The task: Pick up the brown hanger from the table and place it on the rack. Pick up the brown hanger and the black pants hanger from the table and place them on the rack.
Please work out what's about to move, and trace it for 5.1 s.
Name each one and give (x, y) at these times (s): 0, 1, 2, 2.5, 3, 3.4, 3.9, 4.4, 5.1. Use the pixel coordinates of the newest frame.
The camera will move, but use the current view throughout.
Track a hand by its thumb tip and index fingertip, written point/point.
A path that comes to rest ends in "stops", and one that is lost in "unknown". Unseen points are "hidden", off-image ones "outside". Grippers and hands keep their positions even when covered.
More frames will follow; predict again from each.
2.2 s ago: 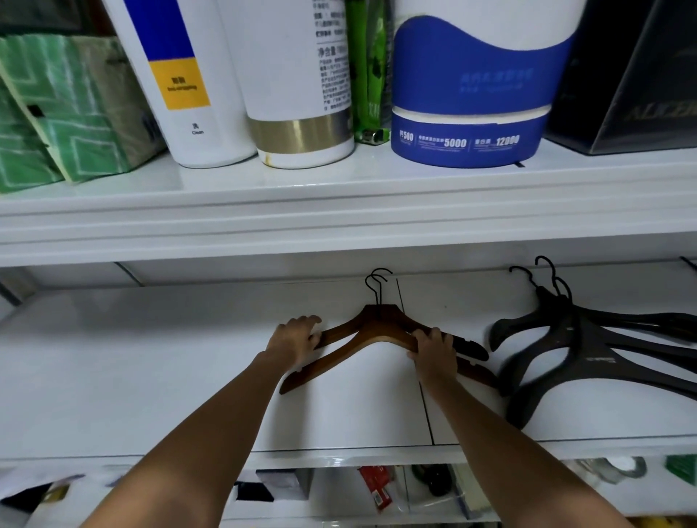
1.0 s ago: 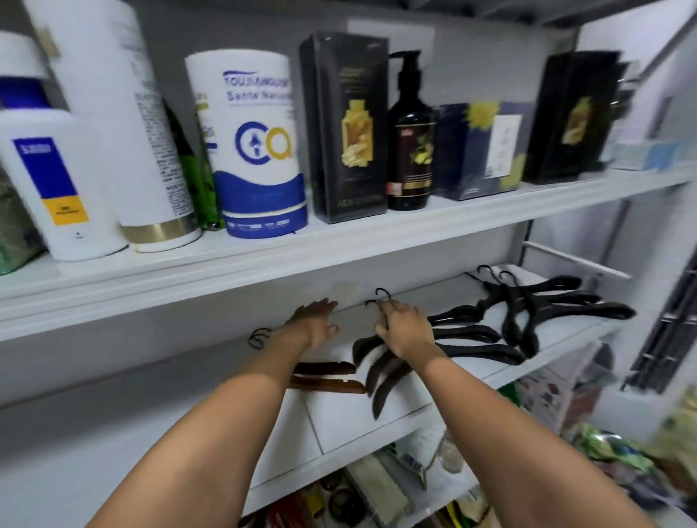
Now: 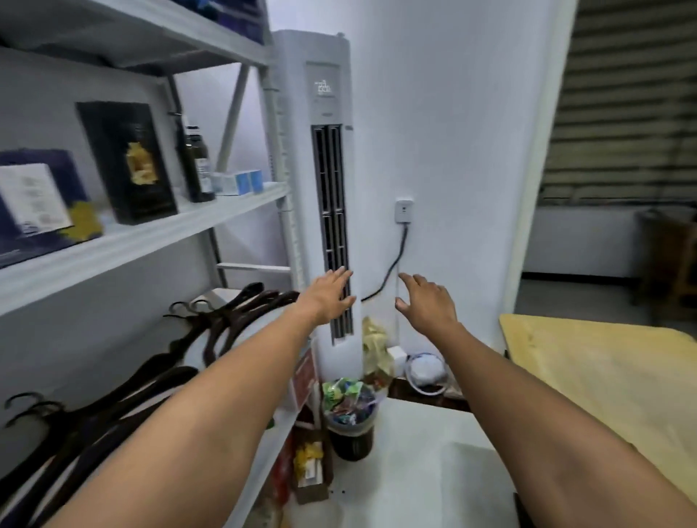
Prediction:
left hand: (354, 295)/(348, 267) (549, 297)/(550, 274) (632, 345)/(647, 327) outside outside outside outside outside outside
right hand: (398, 297)/(403, 272) (615, 320)/(630, 300) outside outside outside outside outside outside outside

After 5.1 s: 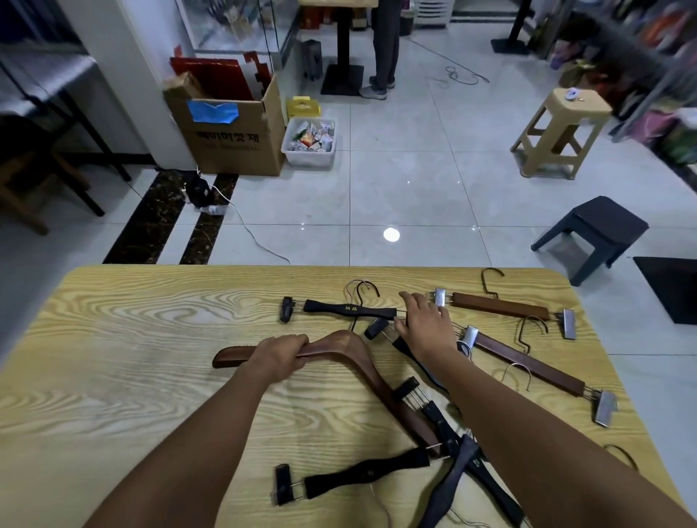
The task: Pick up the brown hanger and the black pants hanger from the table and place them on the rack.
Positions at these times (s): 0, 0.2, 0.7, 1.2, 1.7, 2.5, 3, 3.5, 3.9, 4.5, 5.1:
brown wooden hanger: (346, 345) (341, 347) (330, 366) (340, 385) (355, 398) (209, 398) (205, 345) (216, 324) (206, 328) (145, 338) outside
black pants hanger with clips: (348, 310) (348, 310) (348, 310) (348, 310) (348, 310) (348, 310) (328, 331) (326, 338) (307, 326) (311, 285) (302, 302)
left hand: (307, 353)/(305, 346) (305, 352)/(298, 344) (290, 364)/(283, 358) (299, 381)/(285, 377) (303, 393)/(294, 380) (149, 436)/(136, 436) (161, 374)/(156, 362) (175, 347)/(172, 336) (163, 353)/(161, 339) (87, 385)/(73, 380) outside
right hand: (396, 314)/(404, 289) (398, 315)/(405, 289) (408, 318)/(414, 288) (419, 331)/(423, 298) (438, 339)/(440, 304) (368, 352)/(370, 318) (337, 342)/(338, 313) (348, 341)/(344, 327) (319, 333)/(321, 320) (322, 300)/(333, 284) (315, 323)/(332, 309)

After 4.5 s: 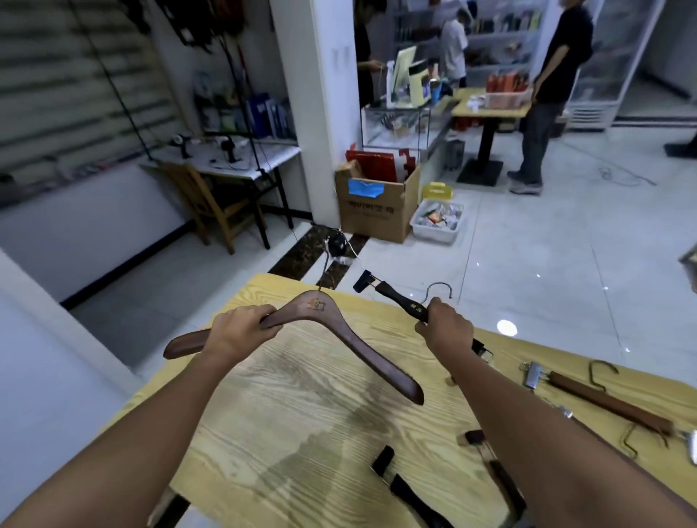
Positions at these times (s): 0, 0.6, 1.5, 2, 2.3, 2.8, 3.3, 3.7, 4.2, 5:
brown wooden hanger: (315, 306) (268, 343) outside hidden hidden hidden hidden hidden hidden hidden
black pants hanger with clips: (417, 311) (414, 308) outside hidden hidden hidden hidden hidden hidden hidden
left hand: (280, 323)/(273, 319) (229, 402)/(213, 400) unknown
right hand: (423, 322)/(434, 314) (418, 319)/(432, 314) outside unknown

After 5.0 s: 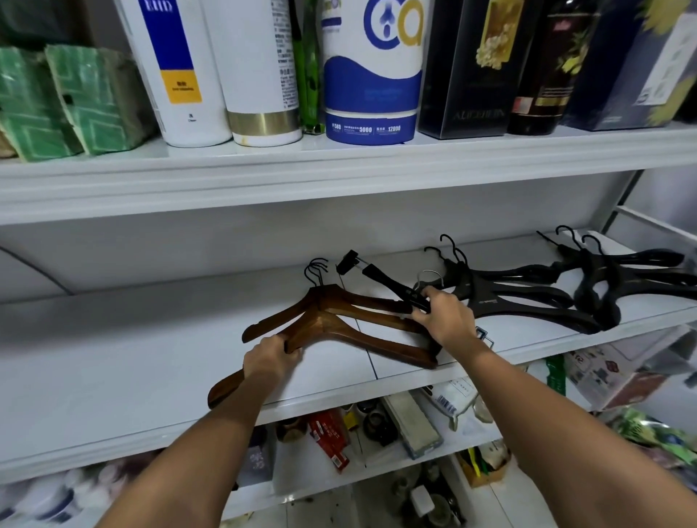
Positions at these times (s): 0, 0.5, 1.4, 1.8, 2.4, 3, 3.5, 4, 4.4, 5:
black pants hanger with clips: (412, 297) (423, 296) (388, 298) (338, 294) (230, 309) (149, 332) (156, 333) stops
left hand: (303, 344)/(292, 347) (310, 340)/(299, 348) (287, 331)/(280, 316) (209, 331)/(193, 302) (95, 319)/(75, 285) (59, 330)/(57, 298) (89, 327)/(89, 301) (99, 329)/(100, 304) (134, 318)/(139, 290) (352, 281)/(356, 250)
right hand: (412, 305)/(424, 298) (425, 307)/(433, 302) (390, 306)/(394, 298) (338, 300)/(342, 289) (241, 314)/(245, 307) (174, 337)/(172, 334) (181, 332)/(182, 330) (191, 326)/(189, 323) (201, 314)/(203, 295) (384, 287)/(397, 255)

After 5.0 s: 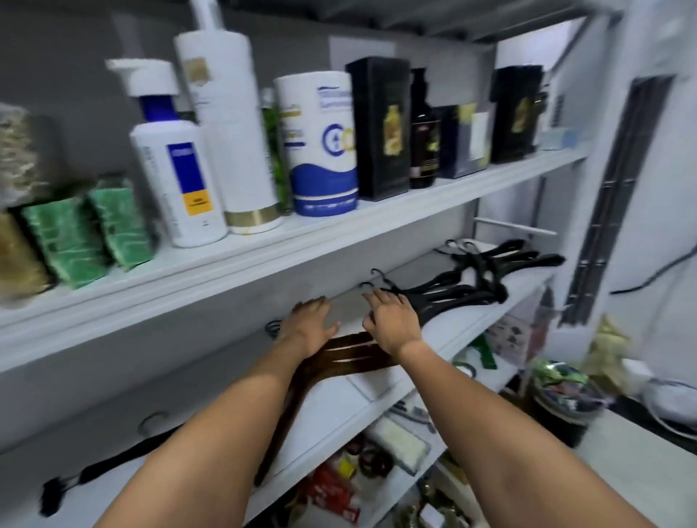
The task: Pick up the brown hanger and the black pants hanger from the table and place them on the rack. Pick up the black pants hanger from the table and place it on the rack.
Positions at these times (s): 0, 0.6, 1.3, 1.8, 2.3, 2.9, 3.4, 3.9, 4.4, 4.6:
left hand: (339, 319)/(331, 295) (563, 273)/(555, 247) outside outside outside outside outside outside outside outside
right hand: (365, 315)/(365, 288) (601, 285)/(607, 259) outside outside outside outside outside outside outside outside

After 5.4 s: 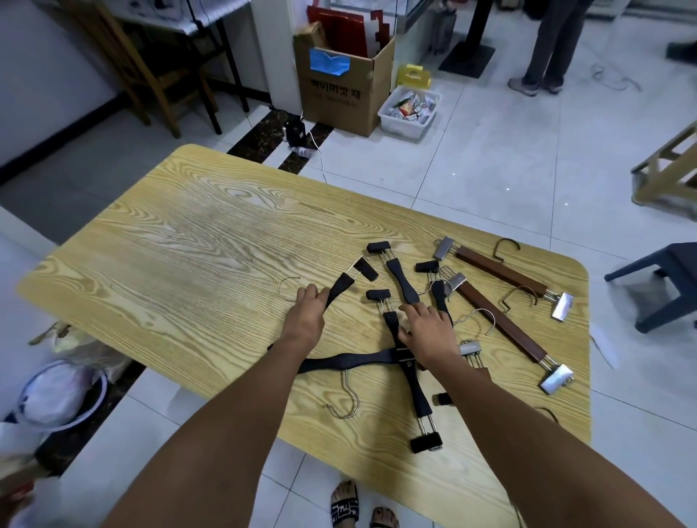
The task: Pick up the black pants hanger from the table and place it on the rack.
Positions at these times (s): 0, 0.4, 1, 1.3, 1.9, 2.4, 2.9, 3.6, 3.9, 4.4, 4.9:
black pants hanger with clips: (311, 311) (306, 298) (320, 287) (310, 290) (285, 296) (275, 266) (200, 228) outside outside hidden hidden
black pants hanger with clips: (344, 361) (344, 361) (344, 361) (342, 361) (345, 354) (346, 320) (335, 279) (246, 310) (159, 407) outside outside
left hand: (311, 314)/(324, 289) (305, 304)/(326, 281) (319, 291)/(341, 269) (309, 295)/(331, 272) (285, 299)/(304, 277) (278, 269)/(295, 248) (202, 232)/(225, 204) outside outside unknown
right hand: (399, 324)/(403, 303) (417, 324)/(422, 305) (414, 334)/(416, 320) (374, 356)/(372, 336) (370, 347)/(354, 333) (363, 322)/(358, 305) (342, 285)/(349, 270) (247, 342)/(263, 302) (156, 460)/(182, 406) outside unknown

